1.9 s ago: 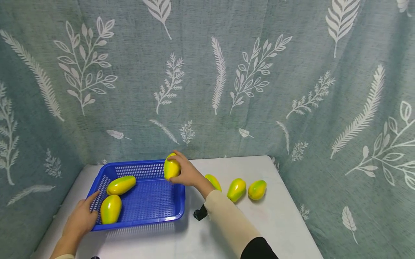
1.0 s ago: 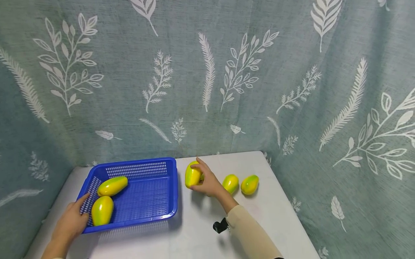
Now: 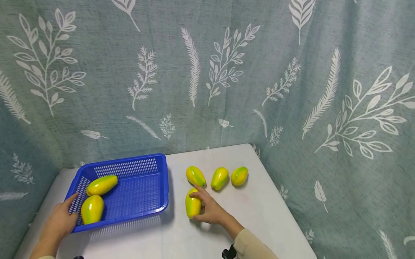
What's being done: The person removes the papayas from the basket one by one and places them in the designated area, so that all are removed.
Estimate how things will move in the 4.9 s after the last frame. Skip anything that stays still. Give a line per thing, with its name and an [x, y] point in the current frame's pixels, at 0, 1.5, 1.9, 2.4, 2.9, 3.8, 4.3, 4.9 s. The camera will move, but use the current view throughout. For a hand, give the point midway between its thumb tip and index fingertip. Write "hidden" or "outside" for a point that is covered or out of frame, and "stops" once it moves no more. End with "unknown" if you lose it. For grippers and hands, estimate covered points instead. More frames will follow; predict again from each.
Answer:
right hand: [186, 206] [188, 208] [189, 194] [164, 163] [116, 174] [92, 193] [82, 204] [79, 213]

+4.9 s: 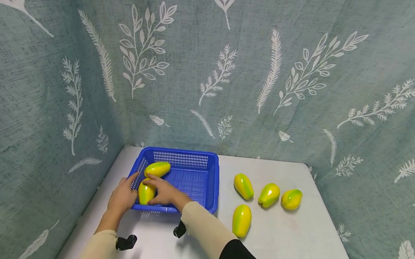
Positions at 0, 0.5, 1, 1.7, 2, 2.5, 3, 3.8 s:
yellow-green papaya: [147, 192] [146, 194] [145, 194] [166, 177] [179, 168] [203, 161] [246, 166] [267, 200]
right hand: [141, 192] [140, 193] [141, 193] [162, 177] [174, 170] [200, 163] [241, 167] [262, 201]

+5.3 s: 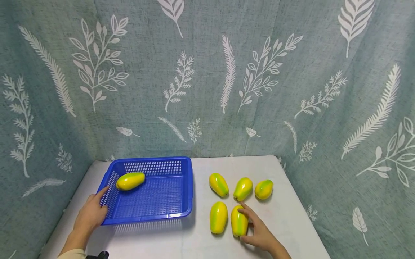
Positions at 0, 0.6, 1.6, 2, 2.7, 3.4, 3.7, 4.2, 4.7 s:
yellow-green papaya: [130, 181] [130, 181] [130, 181] [130, 181] [130, 181] [128, 182] [128, 182] [122, 193] [118, 207]
right hand: [233, 222] [232, 221] [226, 191] [196, 168] [143, 162] [118, 183] [119, 188] [114, 195] [109, 208]

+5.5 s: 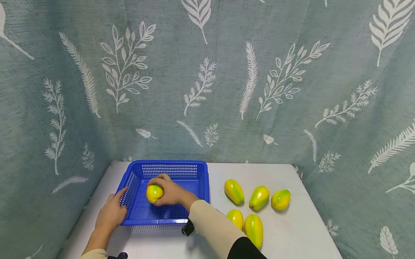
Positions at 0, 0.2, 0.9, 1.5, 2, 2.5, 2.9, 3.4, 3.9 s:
yellow-green papaya: [155, 193] [162, 184] [186, 161] [228, 152] [263, 169] [281, 192] [289, 212] [286, 228] [284, 231]
right hand: [147, 194] [155, 185] [181, 165] [224, 156] [258, 171] [276, 195] [283, 215] [281, 229] [277, 232]

